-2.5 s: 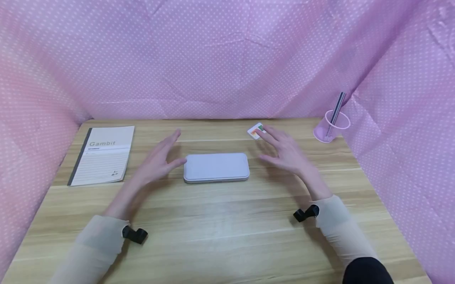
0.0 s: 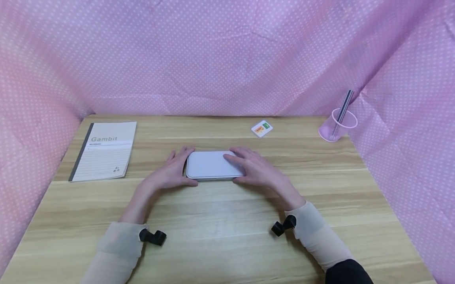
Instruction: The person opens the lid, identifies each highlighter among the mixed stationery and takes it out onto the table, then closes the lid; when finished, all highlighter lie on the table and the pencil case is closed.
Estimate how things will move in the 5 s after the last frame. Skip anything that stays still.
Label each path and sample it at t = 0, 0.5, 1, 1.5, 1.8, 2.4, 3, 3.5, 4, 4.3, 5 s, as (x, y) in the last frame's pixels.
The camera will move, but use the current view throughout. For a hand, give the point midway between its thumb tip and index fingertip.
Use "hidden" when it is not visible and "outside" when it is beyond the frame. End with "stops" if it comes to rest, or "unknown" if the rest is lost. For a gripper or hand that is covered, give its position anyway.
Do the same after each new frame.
right hand: (227, 169) (227, 169) (227, 169) (226, 169) (226, 169) (226, 169) (226, 169) (226, 169) (226, 168) (226, 167) (228, 158)

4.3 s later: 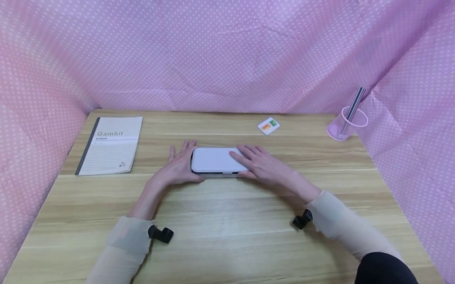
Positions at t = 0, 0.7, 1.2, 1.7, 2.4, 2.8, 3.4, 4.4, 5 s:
right hand: (233, 164) (235, 155) (242, 146) (245, 145) (247, 136) (247, 128) (248, 124) (246, 124) (250, 119)

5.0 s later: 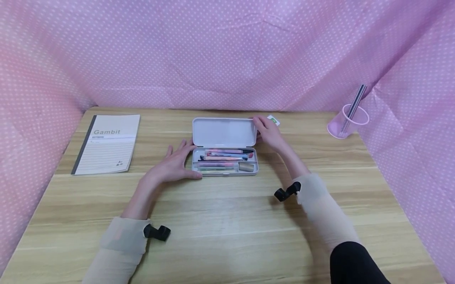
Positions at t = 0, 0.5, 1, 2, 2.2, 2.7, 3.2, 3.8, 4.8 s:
right hand: (250, 117) (266, 118) (245, 136) (233, 157) stops

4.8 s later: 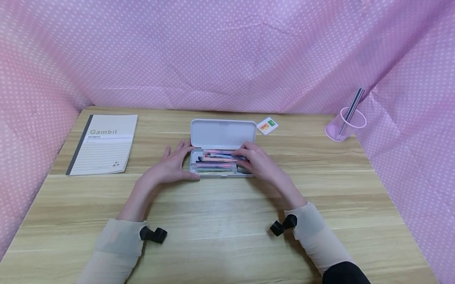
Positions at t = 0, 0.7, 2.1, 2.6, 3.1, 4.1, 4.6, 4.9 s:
blue highlighter: (230, 156) (230, 156) (230, 156) (230, 156) (231, 156) (269, 145) (279, 145) (278, 145)
right hand: (232, 160) (232, 159) (233, 159) (233, 158) (234, 158) (276, 146) (288, 145) (287, 146)

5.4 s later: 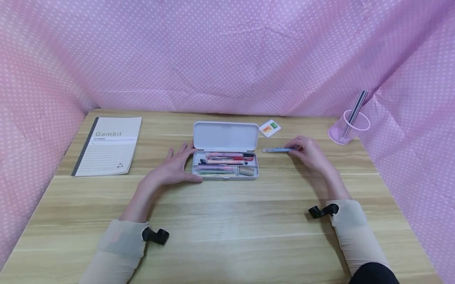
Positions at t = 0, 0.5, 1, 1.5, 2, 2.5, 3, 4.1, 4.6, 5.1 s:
right hand: (287, 150) (286, 151) (286, 151) (286, 151) (285, 151) (285, 148) (255, 146) (229, 161) stops

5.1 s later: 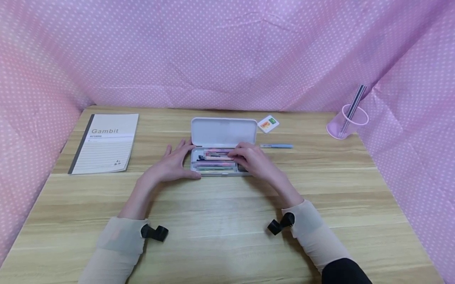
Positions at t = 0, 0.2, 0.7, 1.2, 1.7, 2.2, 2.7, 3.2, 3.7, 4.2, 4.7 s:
pale peach highlighter: (221, 158) (221, 158) (221, 158) (222, 158) (241, 151) (274, 149) (274, 151) stops
right hand: (229, 159) (229, 159) (229, 159) (228, 158) (250, 152) (281, 151) stops

